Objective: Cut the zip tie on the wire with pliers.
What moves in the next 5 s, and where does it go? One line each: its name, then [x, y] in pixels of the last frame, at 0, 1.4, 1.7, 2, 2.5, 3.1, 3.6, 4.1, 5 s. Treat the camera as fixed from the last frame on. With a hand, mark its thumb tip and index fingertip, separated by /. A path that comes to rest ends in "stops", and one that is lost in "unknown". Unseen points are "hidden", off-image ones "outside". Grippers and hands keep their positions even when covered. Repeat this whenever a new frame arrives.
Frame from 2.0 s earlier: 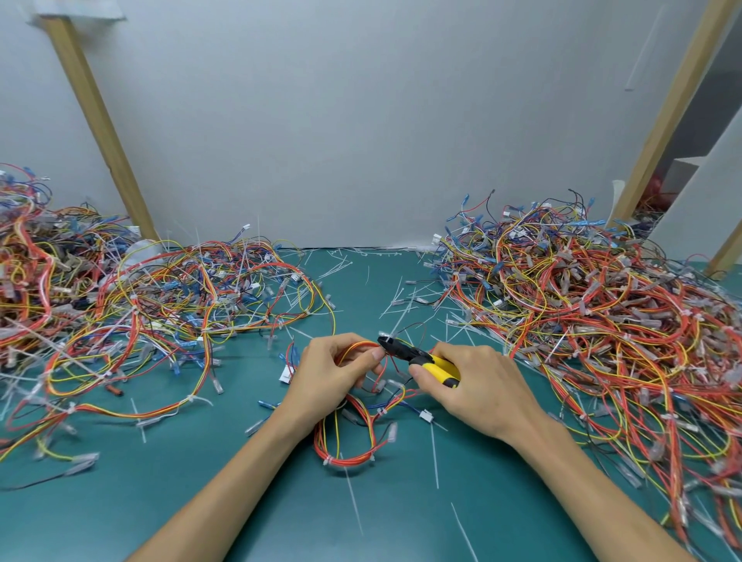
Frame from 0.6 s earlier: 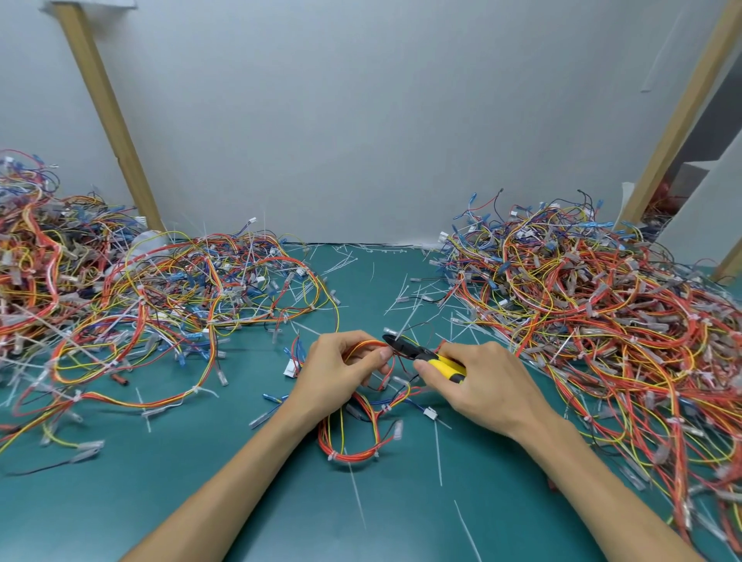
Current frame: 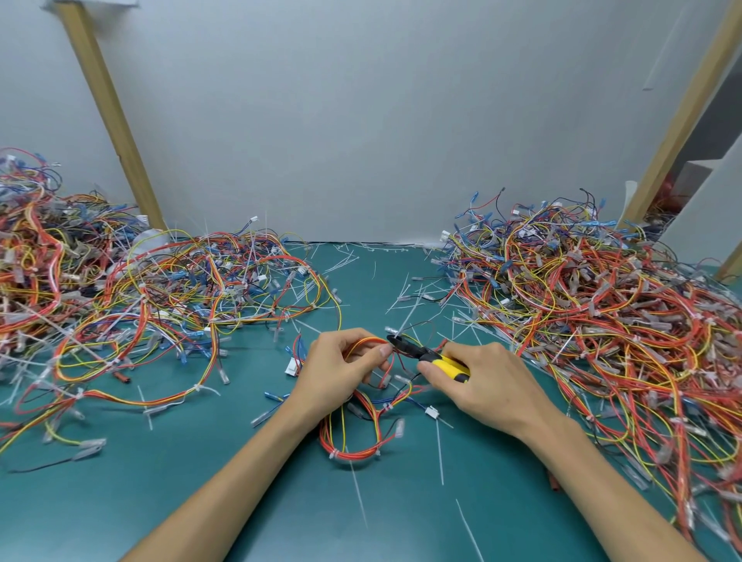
yellow and black pliers: [437, 360] [441, 350] [462, 329] [442, 348] [503, 321] [553, 311] [525, 314] [516, 316] [461, 348]
zip-tied red and yellow wire harness: [361, 406] [361, 407] [363, 407] [380, 428] [390, 414] [433, 407] [442, 419] [439, 418] [410, 418]
left hand: [390, 345]/[387, 360] [388, 342]/[386, 354] [387, 339]/[386, 351] [409, 357]/[412, 327] [311, 296]/[324, 290] [358, 342]/[367, 340] [365, 372]/[402, 347] [374, 372]/[376, 374] [361, 338]/[357, 318]
right hand: [422, 364]/[458, 382] [433, 341]/[463, 377] [443, 325]/[456, 359] [415, 361]/[420, 362] [477, 325]/[492, 338] [522, 314]/[529, 338] [508, 320]/[515, 339] [502, 329]/[511, 341] [461, 360]/[465, 348]

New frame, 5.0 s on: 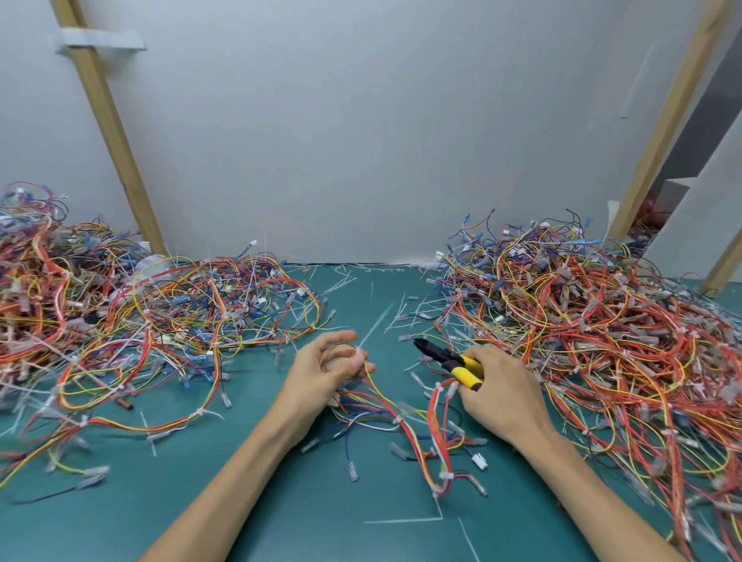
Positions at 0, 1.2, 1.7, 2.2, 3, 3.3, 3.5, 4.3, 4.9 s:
yellow and black pliers: [458, 366] [528, 332] [520, 334] [476, 341] [439, 380] [438, 381] [436, 382] [432, 385] [429, 380]
zip-tied red and yellow wire harness: [410, 437] [395, 442] [395, 443] [391, 446] [405, 453] stops
left hand: [360, 359]/[357, 339] [356, 352]/[355, 365] [356, 357]/[357, 370] [360, 360]/[359, 373] [385, 365]/[384, 378] [385, 367]/[382, 380] [384, 368]/[381, 381] [385, 374]/[381, 386] [383, 369]/[380, 348]
right hand: [458, 377]/[462, 366] [500, 346]/[501, 340] [492, 353]/[501, 345] [449, 342]/[467, 347] [427, 396]/[433, 372] [424, 397]/[431, 375] [425, 399]/[432, 373] [420, 400]/[423, 370] [407, 386]/[419, 377]

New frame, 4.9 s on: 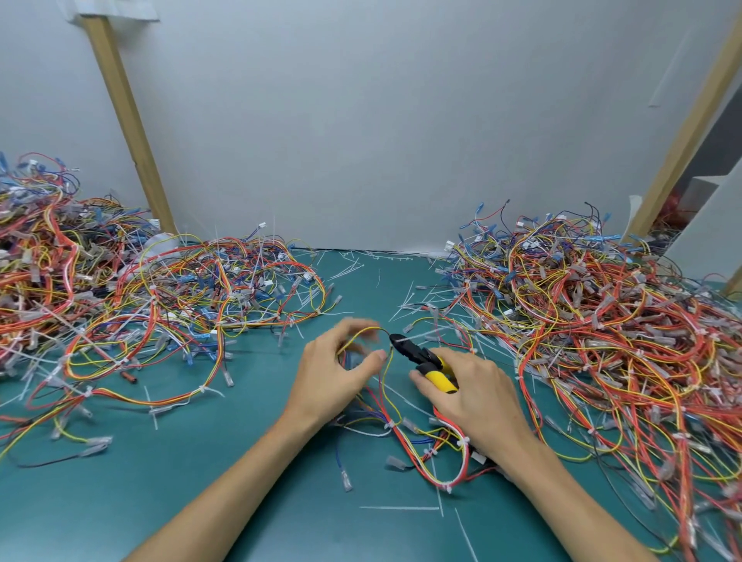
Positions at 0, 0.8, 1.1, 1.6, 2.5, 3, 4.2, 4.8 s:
left hand: [387, 356]/[384, 335] [383, 350]/[393, 335] [387, 338]/[391, 360] [391, 352]/[390, 365] [386, 361]/[393, 371] [394, 356]/[387, 370] [390, 348]/[387, 380] [393, 348]/[387, 381]
right hand: [410, 375]/[422, 366] [415, 362]/[425, 366] [414, 364]/[421, 368] [413, 374]/[422, 357] [411, 378]/[418, 356] [416, 367]/[417, 362] [422, 365]/[423, 398] [418, 360]/[430, 395]

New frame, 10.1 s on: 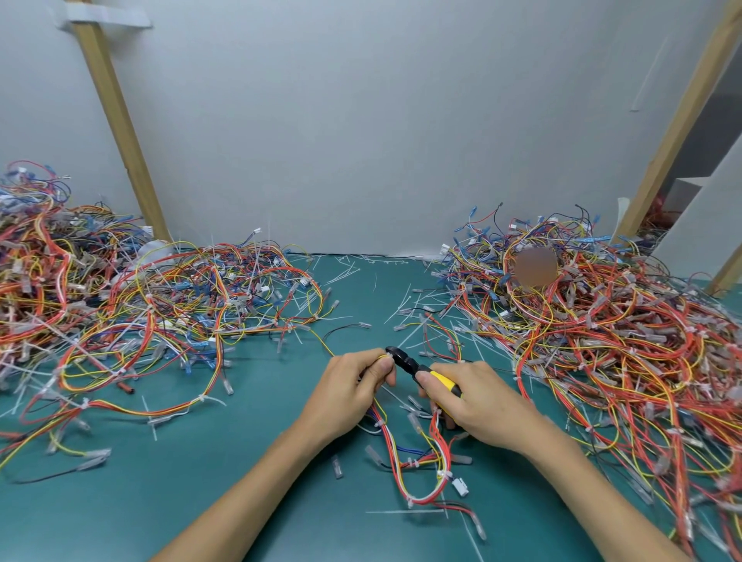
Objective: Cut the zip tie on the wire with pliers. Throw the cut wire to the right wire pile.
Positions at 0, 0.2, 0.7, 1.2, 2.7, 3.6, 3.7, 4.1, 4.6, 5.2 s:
yellow and black pliers: [432, 377] [432, 376] [431, 377] [430, 378] [435, 377] [438, 372] [436, 371] [432, 380] [473, 351] [486, 439]
zip-tied red and yellow wire harness: [397, 450] [396, 449] [395, 449] [396, 447] [398, 443] [398, 444] [398, 444] [395, 453] [379, 442] [371, 432]
left hand: [388, 356]/[389, 386] [388, 356]/[389, 386] [388, 355]/[389, 385] [387, 356]/[388, 386] [382, 355]/[384, 377] [386, 364]/[388, 389] [386, 362]/[389, 387] [388, 358]/[388, 386] [365, 342]/[369, 355] [339, 332]/[347, 349]
right hand: [417, 371]/[432, 400] [417, 372]/[436, 402] [417, 373]/[440, 399] [420, 366]/[429, 400] [422, 390]/[418, 360] [427, 390]/[424, 360] [419, 387]/[422, 360] [406, 381]/[432, 386] [448, 348]/[466, 347] [455, 456]/[458, 409]

